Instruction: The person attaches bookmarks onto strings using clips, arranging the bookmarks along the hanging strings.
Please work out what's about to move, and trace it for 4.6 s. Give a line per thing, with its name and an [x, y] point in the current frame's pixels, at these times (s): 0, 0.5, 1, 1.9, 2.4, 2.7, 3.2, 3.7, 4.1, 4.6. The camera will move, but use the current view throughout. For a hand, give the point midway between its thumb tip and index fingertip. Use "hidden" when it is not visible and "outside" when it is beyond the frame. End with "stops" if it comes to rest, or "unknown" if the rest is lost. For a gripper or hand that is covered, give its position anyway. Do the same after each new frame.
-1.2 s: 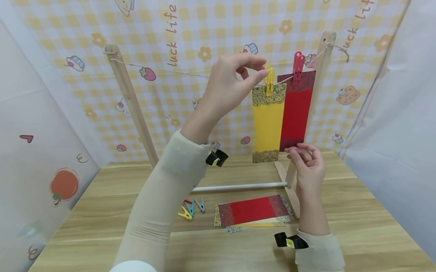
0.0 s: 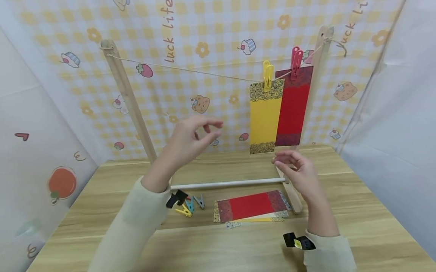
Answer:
red clip: [187, 202] [187, 202] [187, 202] [183, 195] [184, 196] [184, 198] [183, 199] [182, 199] [180, 189] [191, 184]
left hand: [220, 129] [187, 167] [179, 188] [181, 198] [183, 202] [184, 202] [184, 204] [183, 204] [182, 193] [193, 186]
right hand: [273, 160] [261, 185] [263, 194] [263, 203] [268, 206] [268, 206] [268, 201] [266, 198] stops

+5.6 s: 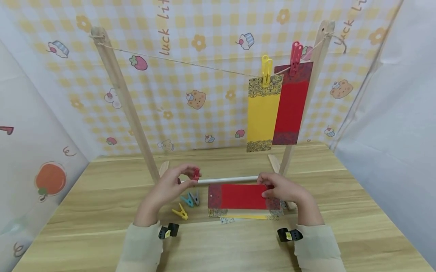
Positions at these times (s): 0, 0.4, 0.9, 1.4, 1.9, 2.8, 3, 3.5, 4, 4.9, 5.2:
red bookmark: [243, 196] [240, 191] [235, 184] [233, 175] [234, 161] [231, 145] [234, 140] [237, 131] [240, 125] [237, 120] [236, 120]
red clip: [196, 175] [193, 170] [191, 167] [186, 163] [183, 160] [176, 132] [180, 125] [187, 98] [196, 79] [217, 58] [221, 55]
left hand: [196, 177] [193, 173] [191, 170] [186, 167] [183, 162] [176, 130] [179, 122] [188, 94] [195, 72] [218, 48] [222, 46]
right hand: [259, 193] [257, 190] [254, 184] [253, 178] [254, 170] [249, 161] [251, 158] [251, 152] [251, 147] [245, 142] [245, 142]

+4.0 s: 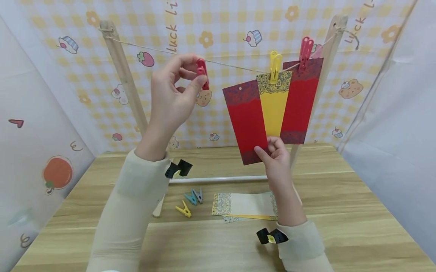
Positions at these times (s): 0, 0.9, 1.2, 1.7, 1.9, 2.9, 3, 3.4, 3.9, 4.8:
red bookmark: [246, 122] [244, 118] [242, 117] [243, 116] [242, 116] [239, 118] [239, 118] [240, 120] [237, 116] [237, 116]
red clip: [203, 74] [224, 53] [229, 50] [236, 60] [238, 63] [241, 68] stops
left hand: [202, 67] [226, 43] [230, 41] [238, 50] [239, 53] [243, 60] [242, 59] [239, 58] [231, 62] [212, 113]
right hand: [257, 145] [251, 140] [250, 140] [250, 140] [250, 139] [244, 140] [244, 141] [248, 145] [255, 148] [259, 159]

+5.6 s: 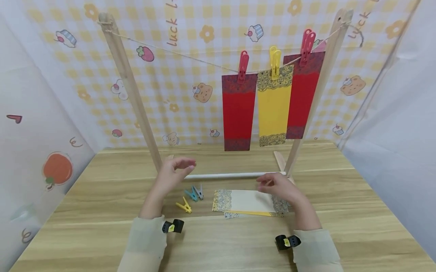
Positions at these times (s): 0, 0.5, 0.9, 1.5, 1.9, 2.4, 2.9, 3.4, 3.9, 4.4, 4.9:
cream bookmark with patterned ends: [250, 201] [250, 201] [251, 202] [253, 200] [252, 200] [254, 199] [254, 199] [253, 198] [251, 196] [246, 192] [242, 185]
gray clip: [199, 193] [199, 193] [199, 193] [198, 192] [197, 191] [198, 192] [199, 190] [199, 182] [195, 173] [193, 168] [190, 164]
left hand: [191, 165] [197, 178] [196, 182] [193, 189] [190, 189] [193, 190] [192, 193] [192, 184] [189, 175] [186, 170] [183, 165]
right hand: [256, 187] [263, 196] [264, 204] [265, 204] [267, 204] [268, 202] [267, 200] [266, 197] [265, 195] [262, 192] [258, 188]

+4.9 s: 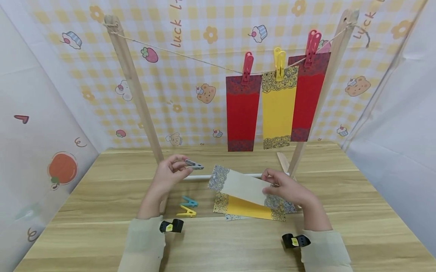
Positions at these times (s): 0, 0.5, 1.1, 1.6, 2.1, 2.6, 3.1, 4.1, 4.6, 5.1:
cream bookmark with patterned ends: [245, 187] [241, 179] [236, 169] [233, 161] [230, 157] [226, 151] [225, 141] [221, 123] [221, 118] [221, 116]
gray clip: [194, 165] [194, 161] [189, 156] [188, 154] [189, 152] [179, 134] [170, 114] [176, 75] [183, 60] [200, 54]
left hand: [187, 166] [186, 162] [183, 157] [182, 155] [183, 151] [175, 132] [165, 111] [173, 71] [180, 54] [197, 48]
right hand: [261, 189] [258, 183] [255, 176] [253, 173] [248, 171] [243, 168] [240, 160] [232, 145] [230, 141] [230, 138]

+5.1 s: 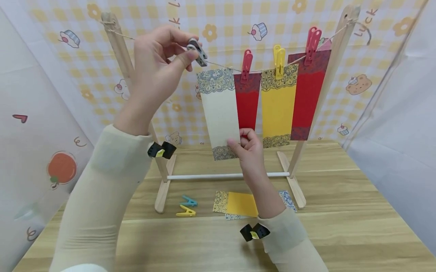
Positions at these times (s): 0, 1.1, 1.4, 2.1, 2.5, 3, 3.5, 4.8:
gray clip: [198, 52] [209, 60] [209, 62] [211, 65] [214, 62] [214, 67] stops
left hand: [195, 45] [208, 55] [206, 56] [210, 59] [214, 56] [212, 50] [205, 55] [177, 146]
right hand: [229, 137] [230, 134] [229, 134] [228, 133] [227, 133] [229, 139] [235, 147] [248, 185]

